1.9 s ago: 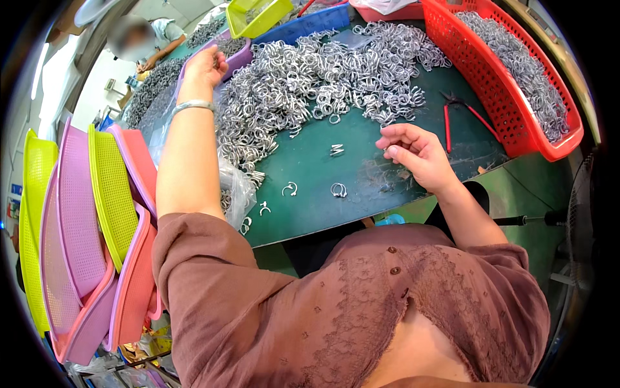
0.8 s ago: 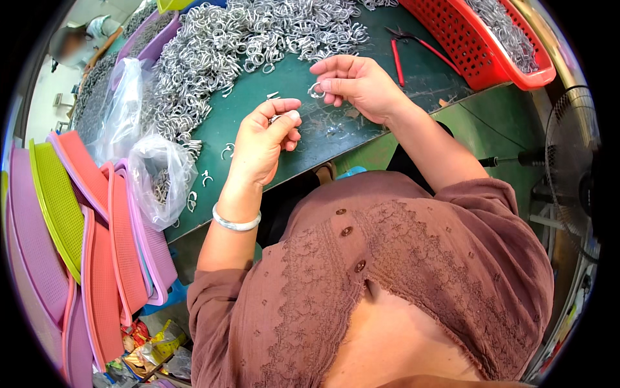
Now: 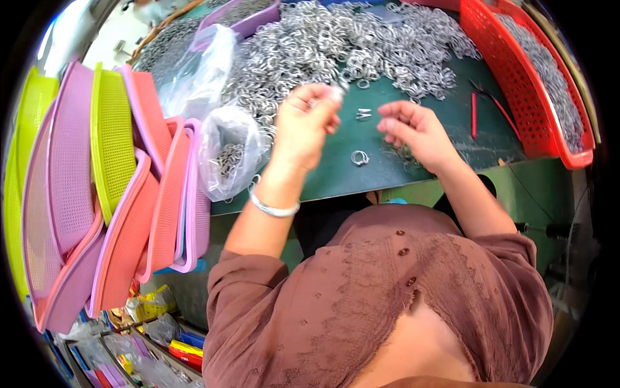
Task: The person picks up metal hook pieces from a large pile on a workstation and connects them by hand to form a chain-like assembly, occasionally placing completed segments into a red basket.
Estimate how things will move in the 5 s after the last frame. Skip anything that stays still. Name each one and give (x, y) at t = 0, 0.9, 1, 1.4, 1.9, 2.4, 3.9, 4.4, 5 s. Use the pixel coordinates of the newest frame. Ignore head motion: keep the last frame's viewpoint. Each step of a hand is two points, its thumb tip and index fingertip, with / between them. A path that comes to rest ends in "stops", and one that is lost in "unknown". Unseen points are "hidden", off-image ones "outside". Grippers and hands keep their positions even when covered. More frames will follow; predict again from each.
interlocked silver ring hooks: (359, 157) (359, 157) (359, 157) (352, 159) (369, 148) (370, 145) (376, 145) stops
left hand: (337, 96)/(334, 94) (351, 149)/(348, 154) (349, 155)/(343, 146) (353, 169)/(346, 152) (366, 160)/(361, 140) (368, 151)/(369, 146) (372, 148)/(374, 144) (369, 149)/(373, 147) (371, 148)/(368, 133)
right hand: (387, 124)/(380, 114) (367, 152)/(357, 134) (373, 147)/(361, 131) (374, 153)/(364, 135) (380, 141)/(372, 126) (382, 147)/(376, 126) (382, 151)/(373, 130) (382, 154)/(372, 130) (388, 149)/(385, 116)

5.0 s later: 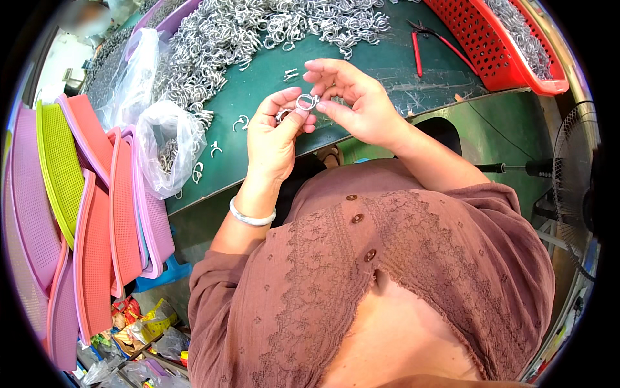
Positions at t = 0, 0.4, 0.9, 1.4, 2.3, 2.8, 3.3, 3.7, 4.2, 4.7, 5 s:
interlocked silver ring hooks: (307, 102) (306, 100) (307, 100) (302, 104) (221, 50) hidden hidden hidden hidden hidden hidden
interlocked silver hook pair: (291, 75) (291, 75) (291, 75) (291, 75) (291, 75) (291, 75) (286, 70) (296, 67) (300, 69) (296, 78) (296, 97)
left hand: (303, 106)/(299, 91) (305, 107)/(296, 88) (306, 109)/(303, 92) (300, 106)/(303, 93) (234, 56)/(230, 50) (173, 14)/(175, 11) (261, 78)/(265, 71) (297, 77)/(297, 71) (296, 85)/(296, 75) (293, 81)/(298, 80) (289, 83)/(294, 86)
right hand: (322, 102)/(309, 68) (321, 106)/(310, 75) (324, 106)/(312, 76) (321, 110)/(310, 80) (333, 103)/(323, 85) (326, 101)/(318, 85) (297, 71)/(286, 52) (312, 75)/(303, 52) (318, 76)/(309, 52) (347, 48)/(342, 34) (351, 55)/(340, 36)

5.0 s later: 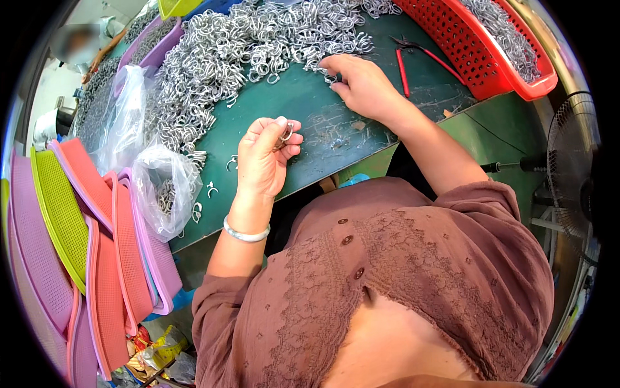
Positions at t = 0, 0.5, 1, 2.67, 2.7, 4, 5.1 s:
interlocked silver hook pair: (285, 135) (289, 137) (335, 76) hidden hidden hidden hidden
tangled cluster of silver hooks: (329, 77) (330, 78) hidden (299, 102) (299, 103) (286, 92) (288, 87)
left hand: (277, 120)/(283, 122) (286, 119)/(295, 116) (323, 66)/(332, 62) (283, 95)/(297, 104) (284, 95)/(297, 104) (285, 100)/(286, 81) (281, 97)/(287, 90)
right hand: (337, 82)/(324, 64) (344, 79)/(331, 63) (318, 102)/(314, 93) (310, 92)/(295, 71) (310, 92)/(294, 71) (308, 94)/(299, 56) (306, 83)/(297, 57)

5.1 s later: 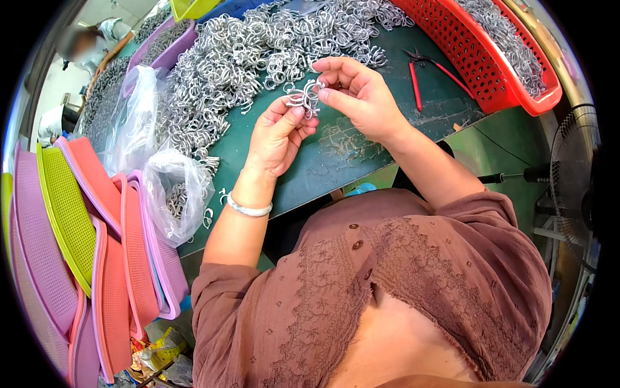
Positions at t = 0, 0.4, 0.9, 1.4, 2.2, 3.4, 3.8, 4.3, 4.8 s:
tangled cluster of silver hooks: (305, 98) (306, 101) (302, 109) (304, 107) (308, 103) (315, 102) stops
left hand: (297, 106)/(303, 100) (296, 105)/(306, 107) (291, 107)/(306, 117) (293, 108)/(308, 123) (292, 104)/(307, 114) (307, 112)/(305, 107) (307, 115)/(305, 112) (304, 116)/(303, 111) (301, 109)/(305, 113)
right hand: (323, 94)/(315, 68) (323, 91)/(313, 81) (314, 103)/(307, 95) (316, 97)/(310, 95) (323, 99)/(315, 90) (329, 103)/(318, 85) (329, 103)/(317, 88) (328, 105)/(316, 88) (330, 102)/(317, 82)

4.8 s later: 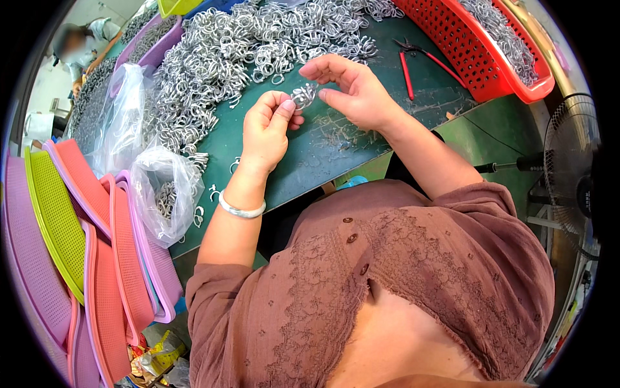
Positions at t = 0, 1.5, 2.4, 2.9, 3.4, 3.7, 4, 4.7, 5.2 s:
tangled cluster of silver hooks: (303, 96) (295, 92) (289, 88) (273, 86) (284, 88) (293, 89) (294, 92) (290, 91) (296, 91)
small silver double hook: hidden hidden hidden (296, 102) (319, 106) stops
left hand: (291, 100)/(295, 104) (278, 97)/(287, 104) (273, 93)/(283, 97) (260, 91)/(269, 93) (268, 91)/(280, 94) (284, 96)/(291, 101) (290, 100)/(290, 106) (285, 98)/(287, 104) (292, 102)/(289, 109)
right hand: (321, 92)/(306, 72) (312, 87)/(306, 68) (307, 86)/(308, 64) (304, 99)/(292, 81) (312, 85)/(301, 66) (309, 85)/(297, 71) (309, 88)/(300, 75) (309, 89)/(298, 68) (311, 87)/(296, 63)

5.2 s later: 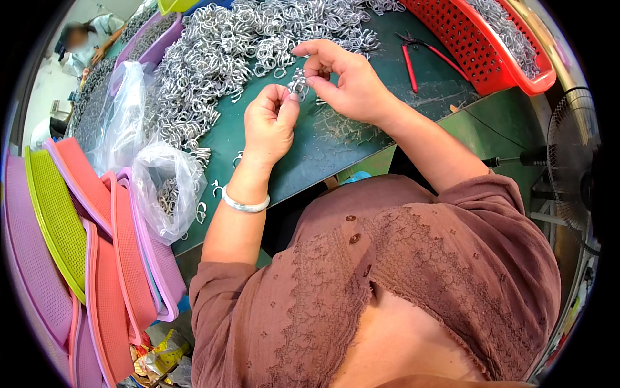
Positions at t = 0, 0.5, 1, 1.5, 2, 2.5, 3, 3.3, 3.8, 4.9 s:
tangled cluster of silver hooks: (299, 84) (301, 85) (306, 90) (300, 88) (301, 89) (300, 88) (295, 90) (294, 90) (307, 95) (300, 97)
left hand: (296, 95)/(293, 103) (295, 98)/(294, 104) (295, 95)/(301, 99) (289, 92)/(289, 104) (290, 90)/(293, 103) (286, 89)/(289, 101) (283, 88)/(285, 100) (281, 89)/(286, 98) (296, 93)/(298, 84) (289, 93)/(296, 92)
right hand: (314, 80)/(300, 55) (317, 78)/(303, 59) (311, 73)/(295, 56) (313, 74)/(295, 63) (318, 75)/(300, 62) (317, 74)/(295, 62) (316, 78)/(292, 69) (316, 85)/(295, 72) (326, 76)/(293, 63) (313, 80)/(287, 63)

